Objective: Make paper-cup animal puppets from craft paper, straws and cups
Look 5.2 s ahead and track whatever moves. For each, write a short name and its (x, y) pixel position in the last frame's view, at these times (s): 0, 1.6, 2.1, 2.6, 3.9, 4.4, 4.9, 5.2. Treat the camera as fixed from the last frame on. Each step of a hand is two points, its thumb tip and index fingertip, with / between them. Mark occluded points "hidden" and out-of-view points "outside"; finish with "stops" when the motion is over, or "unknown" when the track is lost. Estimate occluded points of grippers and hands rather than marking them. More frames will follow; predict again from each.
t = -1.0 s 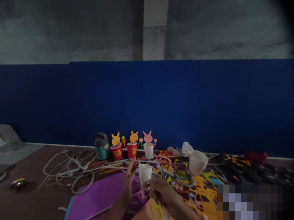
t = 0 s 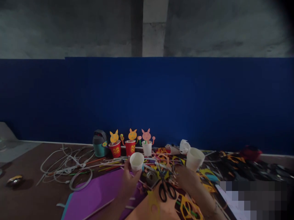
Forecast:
white paper cup: (136, 163) (140, 168) (143, 171) (146, 175) (148, 176) (150, 179) (142, 168) (140, 168)
black-handled scissors: (164, 183) (164, 173) (157, 175) (156, 179) (155, 178) (156, 178) (164, 182) (165, 199)
left hand: (140, 169)/(133, 159) (146, 175)/(141, 162) unknown
right hand: (178, 175)/(176, 175) (160, 165)/(158, 151) (159, 177)/(151, 165) (158, 179)/(150, 167) (159, 179)/(151, 172) (159, 180)/(151, 176) (171, 180)/(158, 166) (174, 178)/(172, 177)

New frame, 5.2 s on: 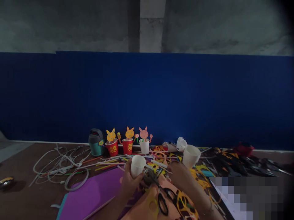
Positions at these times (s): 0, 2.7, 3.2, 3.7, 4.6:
white paper cup: (137, 166) (141, 168) (141, 168) (144, 170) (163, 199)
thin wooden stick: hidden (164, 193) (162, 190) (158, 181) (174, 161)
left hand: (142, 173)/(134, 158) (142, 176)/(136, 161) (143, 177)/(137, 163) (147, 178)/(141, 164) outside/(164, 187)
right hand: (171, 175)/(168, 174) (158, 183)/(155, 188) (155, 181)/(154, 188) (157, 182)/(162, 194) (173, 148)/(174, 155)

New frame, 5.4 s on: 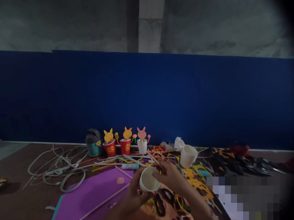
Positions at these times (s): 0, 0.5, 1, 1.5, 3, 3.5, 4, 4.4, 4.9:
white paper cup: (150, 180) (149, 181) (142, 170) (143, 171) (146, 175) (150, 181) (152, 186) (155, 190) (144, 174)
thin wooden stick: (157, 163) (157, 164) (158, 172) (155, 173) (151, 172) (144, 163) (158, 163) (180, 146) (168, 158)
left hand: (152, 194)/(149, 170) (154, 196)/(149, 172) (145, 178)/(141, 163) (146, 180)/(143, 164) (145, 183)/(143, 167) (149, 190)/(149, 172) unknown
right hand: (153, 173)/(151, 169) (152, 170)/(151, 170) (159, 170)/(158, 178) (157, 171)/(154, 177) (161, 176)/(162, 181) (157, 167)/(158, 174) (153, 164)/(155, 172) (171, 148)/(170, 154) (169, 165)/(169, 166)

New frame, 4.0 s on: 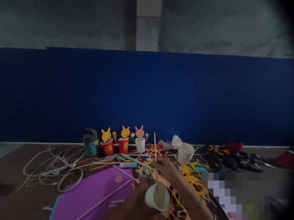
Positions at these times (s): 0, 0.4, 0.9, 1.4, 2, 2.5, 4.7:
white paper cup: (150, 183) (152, 187) (142, 173) (146, 176) (147, 179) (147, 179) (140, 168)
thin wooden stick: (156, 161) (177, 144) (166, 156) (155, 159) (152, 158) (152, 158) (154, 171)
right hand: (151, 162)/(153, 169) (169, 146)/(168, 152) (166, 162)/(166, 164) (154, 160)/(153, 165) (147, 168)/(149, 169) (147, 167)/(149, 169) (153, 169)/(150, 171)

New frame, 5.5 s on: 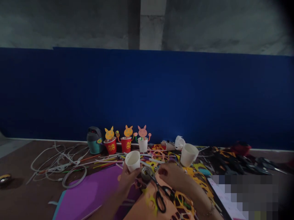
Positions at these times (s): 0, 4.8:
black-handled scissors: (160, 190) (143, 191)
right hand: (163, 173)/(161, 175) (142, 181)/(147, 197)

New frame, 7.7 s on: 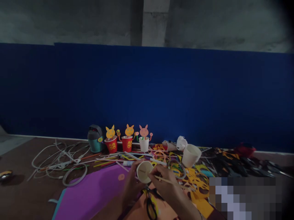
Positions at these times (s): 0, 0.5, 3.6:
white paper cup: (145, 172) (144, 171) (140, 165)
thin wooden stick: (157, 177) (158, 177) (144, 164)
left hand: (149, 179)/(145, 164) (148, 178)/(144, 163) (139, 167)/(142, 163)
right hand: (152, 174)/(153, 179) (152, 173)/(153, 178) (148, 175)/(147, 179)

